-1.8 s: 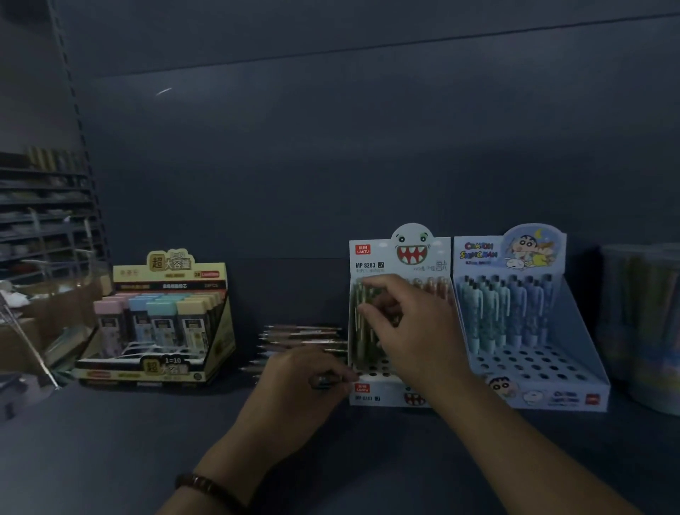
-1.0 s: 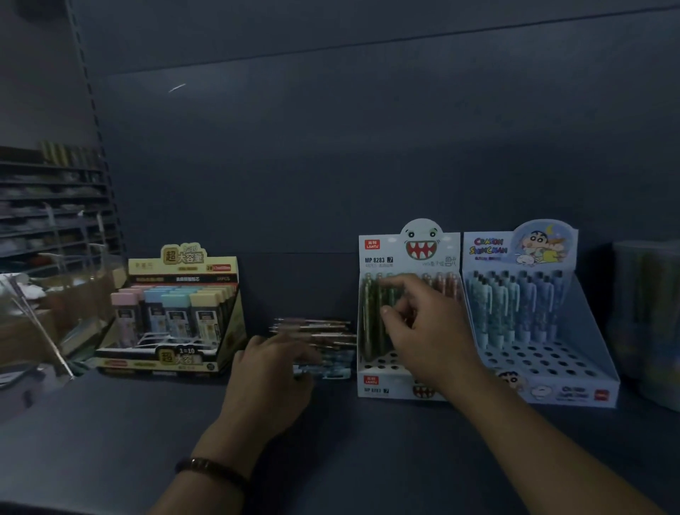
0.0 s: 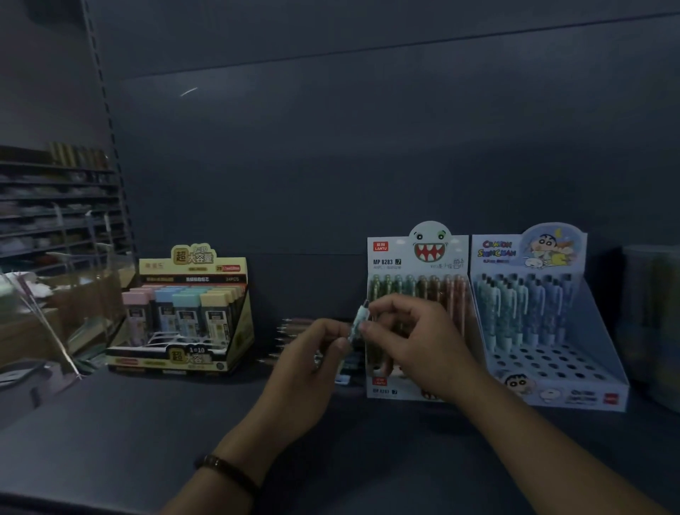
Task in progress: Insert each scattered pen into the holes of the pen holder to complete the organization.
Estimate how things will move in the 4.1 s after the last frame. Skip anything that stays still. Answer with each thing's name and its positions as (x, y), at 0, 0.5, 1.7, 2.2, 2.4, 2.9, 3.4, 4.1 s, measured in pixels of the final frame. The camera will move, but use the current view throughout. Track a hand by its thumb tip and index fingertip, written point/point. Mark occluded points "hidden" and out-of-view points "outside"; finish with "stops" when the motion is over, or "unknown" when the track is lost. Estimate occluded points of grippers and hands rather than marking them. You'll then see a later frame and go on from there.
mint blue patterned pen: (356, 327) (378, 314) (543, 308) (530, 314) (531, 314) hidden hidden hidden
lavender blue patterned pen: (336, 378) (336, 378) (336, 378) (336, 378) (336, 378) (336, 378) (317, 377) (343, 358)
left hand: (341, 340)/(355, 341) (359, 353)/(367, 345) (527, 384)/(532, 368) (533, 386)/(532, 363) (526, 374)/(527, 364) (342, 333)/(347, 332) (310, 371)/(317, 366) (330, 365)/(336, 358)
right hand: (364, 323)/(365, 319) (386, 290)/(390, 296) (544, 283)/(540, 259) (551, 311)/(523, 274) (555, 307)/(530, 270) (435, 308)/(424, 297) (394, 338)/(388, 344) (355, 356)/(358, 348)

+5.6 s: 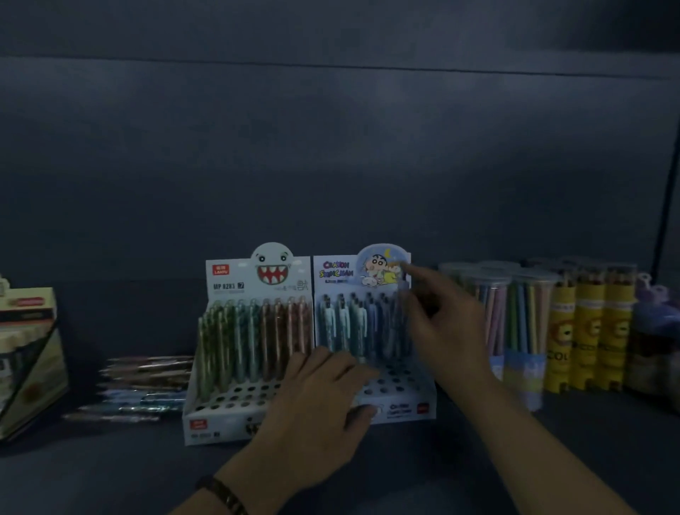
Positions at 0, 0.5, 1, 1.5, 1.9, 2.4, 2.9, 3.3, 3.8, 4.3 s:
lavender blue patterned pen: (403, 313) (406, 321) (402, 330) (381, 331) (386, 331) stops
translucent green pen: hidden hidden hidden hidden hidden (133, 419) (131, 424) (138, 390) (161, 386) (192, 345)
left hand: (377, 395)/(381, 358) (372, 406)/(388, 376) (371, 412)/(387, 380) (353, 399)/(361, 380) (134, 408)/(144, 391) (122, 423)/(140, 408) (118, 430)/(136, 413) (133, 393)/(144, 378) (157, 397)/(161, 378) (173, 399)/(161, 386)
right hand: (405, 287)/(402, 263) (413, 298)/(403, 271) (412, 318)/(395, 287) (382, 313)/(376, 296) (237, 336)/(233, 348) (207, 377)/(199, 395) (209, 384)/(201, 400) (205, 385)/(199, 399) (198, 359)/(196, 357) (217, 303)/(225, 287)

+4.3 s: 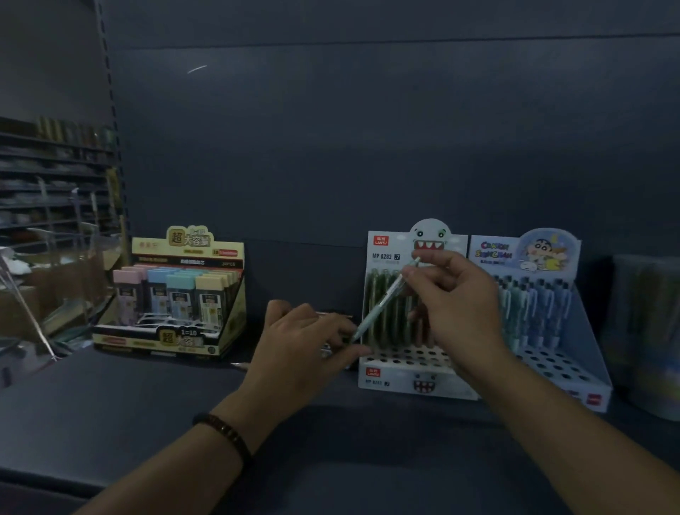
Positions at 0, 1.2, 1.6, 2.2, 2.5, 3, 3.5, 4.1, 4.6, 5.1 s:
translucent green pen: (382, 303) (404, 311) (401, 313) hidden hidden hidden hidden hidden hidden hidden
translucent pink pen: (242, 365) (242, 365) (262, 367) (291, 370) (316, 351) (367, 322) (416, 292) (446, 309) (434, 315) hidden
left hand: (366, 346)/(350, 334) (370, 381)/(387, 362) (312, 360)/(329, 338) (285, 369)/(304, 370) (315, 355)/(323, 347) (342, 358)/(351, 332) (356, 353)/(369, 335) (432, 378)/(448, 370) (426, 374)/(452, 368) (329, 323)/(345, 316)
right hand: (408, 269)/(414, 255) (414, 286)/(399, 271) (412, 303)/(399, 267) (389, 320)/(375, 320) (370, 329)/(365, 324) (392, 298)/(389, 288) (451, 263)/(454, 246) (471, 274)/(467, 259) (460, 288)/(447, 278) (420, 299)/(410, 286)

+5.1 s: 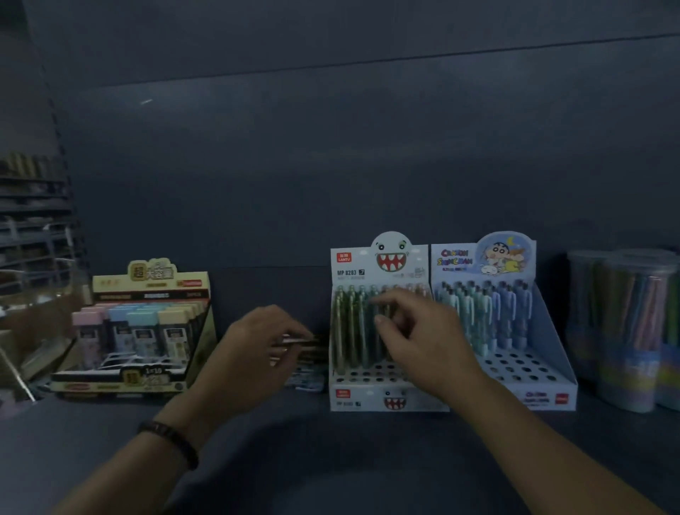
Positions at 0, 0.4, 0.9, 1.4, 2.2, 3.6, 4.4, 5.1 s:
lavender blue patterned pen: hidden (295, 385) (293, 387) (323, 353) (453, 311) (509, 320) (505, 315) hidden
left hand: (293, 347)/(308, 338) (285, 385)/(292, 382) (289, 379)/(293, 380) (311, 363)/(316, 352) (446, 358)/(443, 335) (515, 399)/(519, 373) (463, 340)/(474, 332) (283, 376)/(292, 360)
right hand: (381, 315)/(370, 302) (369, 332)/(359, 322) (360, 343)/(355, 349) (341, 354)/(353, 355) (467, 285)/(467, 279) (520, 300)/(507, 280) (508, 312)/(500, 284) (360, 347)/(356, 354)

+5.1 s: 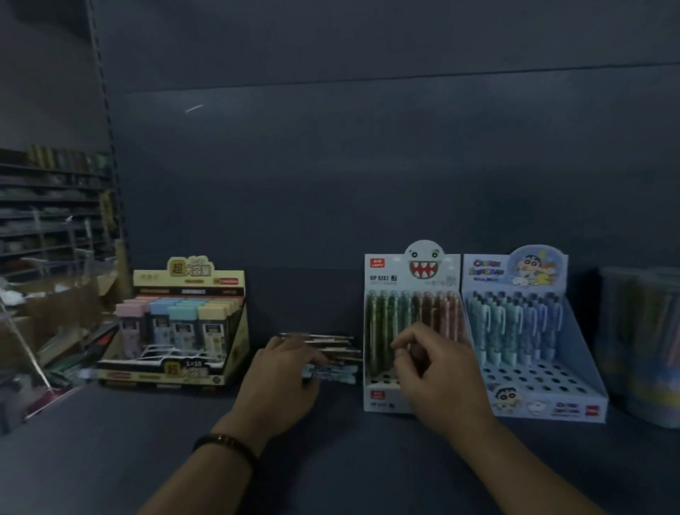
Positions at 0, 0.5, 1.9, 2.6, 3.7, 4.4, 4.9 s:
mint blue patterned pen: (327, 376) (327, 385) (423, 328) (510, 326) (499, 339) stops
left hand: (317, 376)/(327, 361) (324, 379)/(325, 380) (407, 366)/(408, 332) (502, 404)/(512, 372) (501, 416)/(516, 377) (313, 351)/(323, 340) (322, 362)/(327, 343)
right hand: (398, 352)/(396, 358) (398, 359)/(396, 366) (440, 306)/(441, 292) (520, 299)/(515, 283) (494, 327)/(500, 316) (385, 326)/(390, 335) (392, 346)/(396, 357)

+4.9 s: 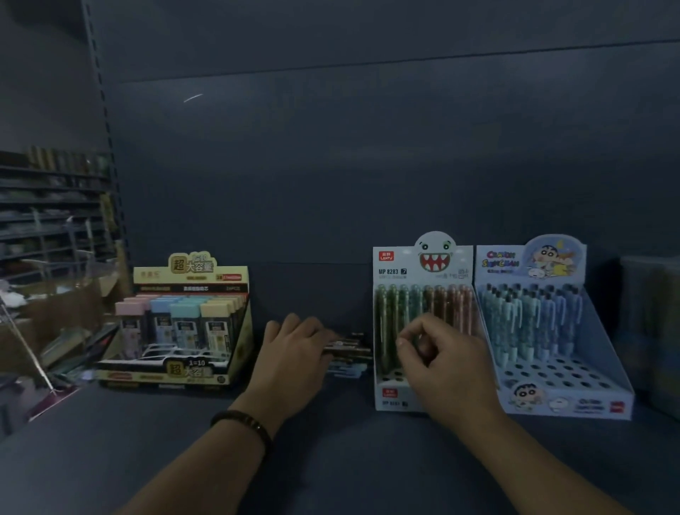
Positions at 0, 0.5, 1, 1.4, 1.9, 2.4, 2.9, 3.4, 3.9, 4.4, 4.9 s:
translucent pink pen: hidden (343, 354) (333, 360) (343, 318) (398, 325) (457, 306) (488, 311) (479, 326) (474, 333) (472, 310) (472, 310)
left hand: (328, 359)/(333, 340) (333, 365)/(336, 349) (335, 362)/(335, 352) (324, 335)/(333, 312) (373, 360)/(376, 337) (428, 410)/(437, 379) (414, 405)/(436, 377) (415, 404)/(436, 373) (408, 405)/(431, 377) (300, 376)/(317, 372) (302, 399)/(326, 386)
right hand: (403, 341)/(407, 353) (404, 344)/(408, 355) (405, 345)/(408, 355) (399, 341)/(400, 350) (422, 303)/(424, 292) (469, 270)/(473, 255) (498, 266)/(499, 251) (475, 293)/(474, 277) (475, 296)/(471, 291) (412, 332)/(406, 323) (412, 337)/(405, 333)

